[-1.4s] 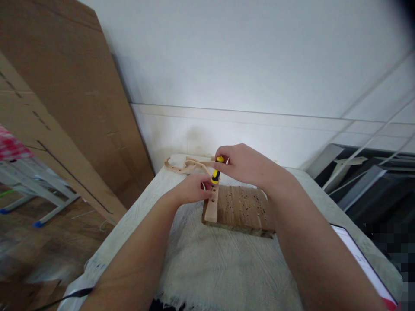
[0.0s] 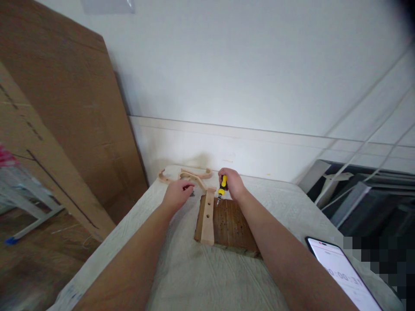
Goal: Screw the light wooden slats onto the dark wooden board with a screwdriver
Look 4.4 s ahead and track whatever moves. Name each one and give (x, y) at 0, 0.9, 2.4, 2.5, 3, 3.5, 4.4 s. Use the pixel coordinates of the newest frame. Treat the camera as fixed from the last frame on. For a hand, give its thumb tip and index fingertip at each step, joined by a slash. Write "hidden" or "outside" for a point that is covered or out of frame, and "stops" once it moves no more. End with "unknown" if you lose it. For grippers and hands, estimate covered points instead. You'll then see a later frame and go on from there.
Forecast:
yellow and black screwdriver: (222, 186) (226, 185) (221, 187) (220, 189) (216, 193) (215, 193) (211, 200)
small dark screw: (192, 191) (194, 193) (208, 211) (207, 211) (207, 212) (208, 213) (209, 215)
left hand: (191, 187)/(195, 187) (194, 194)/(195, 197) (209, 216)/(210, 214) (209, 216)/(210, 214) (208, 217)/(208, 216) (209, 219)/(208, 217) (209, 219)/(205, 219)
right hand: (222, 174)/(221, 179) (219, 167)/(224, 174) (218, 171)/(227, 185) (216, 172)/(226, 185) (210, 175)/(221, 186) (208, 176)/(217, 187) (202, 184)/(214, 193)

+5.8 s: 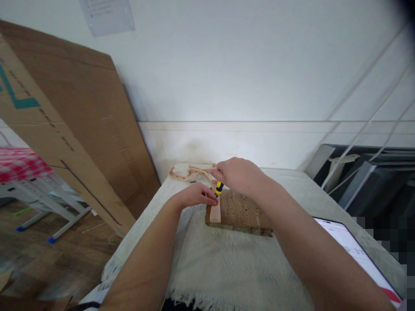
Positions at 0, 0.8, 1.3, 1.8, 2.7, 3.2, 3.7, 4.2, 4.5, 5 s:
left hand: (217, 205)/(216, 205) (215, 192)/(217, 191) (220, 191)/(216, 191) (221, 189)/(215, 187) (221, 189)/(217, 185) (220, 186)/(216, 189) (220, 185)/(219, 186) (219, 185)/(217, 187) (221, 189)/(215, 188) (219, 187)/(218, 185)
right hand: (211, 170)/(221, 177) (215, 171)/(218, 176) (212, 174)/(216, 176) (213, 170)/(220, 173) (214, 168)/(216, 170) (216, 168)/(216, 169) (221, 170)/(215, 170) (215, 171)/(212, 171) (213, 170)/(215, 172) (217, 169)/(218, 170)

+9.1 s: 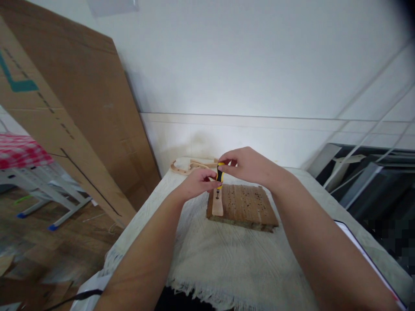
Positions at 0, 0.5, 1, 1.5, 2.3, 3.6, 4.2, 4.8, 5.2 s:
yellow and black screwdriver: (220, 176) (220, 176) (219, 175) (221, 177) (223, 177) (221, 176) (221, 177) (225, 178) (238, 167)
left hand: (223, 185)/(222, 186) (224, 186)/(221, 182) (223, 184)/(220, 184) (223, 186)/(222, 184) (224, 186)/(221, 183) (223, 186)/(219, 184) (220, 183)/(223, 182) (221, 185)/(223, 186) (203, 163)/(205, 174)
right hand: (219, 167)/(219, 169) (218, 168)/(219, 169) (218, 167)/(217, 165) (221, 170)/(217, 171) (220, 169)/(218, 167) (218, 168)/(225, 169) (215, 171)/(221, 174) (216, 172)/(222, 174) (235, 148)/(236, 156)

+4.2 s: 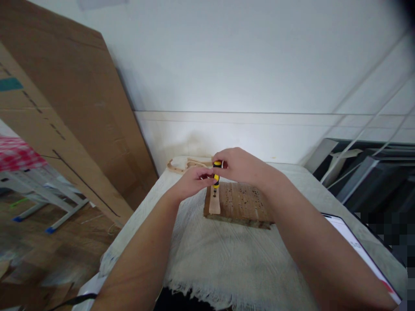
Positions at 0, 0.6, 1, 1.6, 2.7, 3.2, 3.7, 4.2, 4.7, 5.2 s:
yellow and black screwdriver: (217, 175) (221, 176) (233, 164) (226, 172) (225, 167) (224, 167) (235, 168) (235, 172) (242, 181) (242, 181)
curved light wooden slat: (179, 169) (179, 169) (179, 169) (179, 169) (179, 169) (183, 167) (202, 154) (226, 160) (227, 170) (221, 175)
left hand: (217, 181)/(219, 180) (217, 183)/(219, 184) (199, 161)/(201, 172) (215, 177)/(216, 180) (201, 173)/(207, 168) (194, 172)/(197, 174) (204, 171)/(213, 163) (223, 180)/(233, 174) (231, 184)/(231, 182) (229, 182)/(228, 178)
right hand: (211, 170)/(217, 172) (211, 170)/(218, 172) (231, 146)/(231, 153) (222, 165)/(225, 167) (224, 161)/(228, 165) (223, 161)/(227, 164) (231, 158)/(235, 161) (223, 153)/(216, 158) (232, 154)/(232, 160) (221, 176)/(226, 178)

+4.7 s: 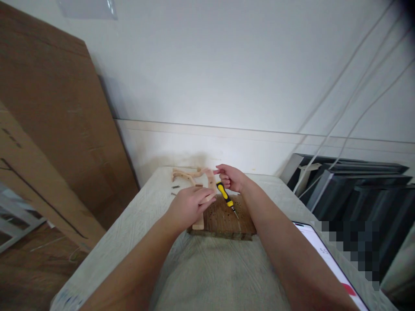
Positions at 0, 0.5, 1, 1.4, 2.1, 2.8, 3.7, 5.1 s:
yellow and black screwdriver: (225, 195) (225, 195) (220, 204) (215, 181) stops
curved light wooden slat: (210, 186) (205, 189) (200, 188) (210, 208) (219, 210) (218, 212) (214, 211) (214, 212)
left hand: (215, 199)/(215, 197) (213, 197)/(212, 192) (208, 191)/(204, 187) (220, 229)/(217, 218) (202, 194)/(202, 189) (204, 191)/(202, 191) (200, 193)/(203, 192) (200, 193)/(203, 193)
right hand: (217, 167)/(216, 173) (206, 190)/(211, 192) (216, 208)/(222, 203) (209, 184)/(210, 187) (209, 192)/(206, 186) (210, 195)/(209, 191) (208, 195)/(207, 191) (216, 193)/(212, 186)

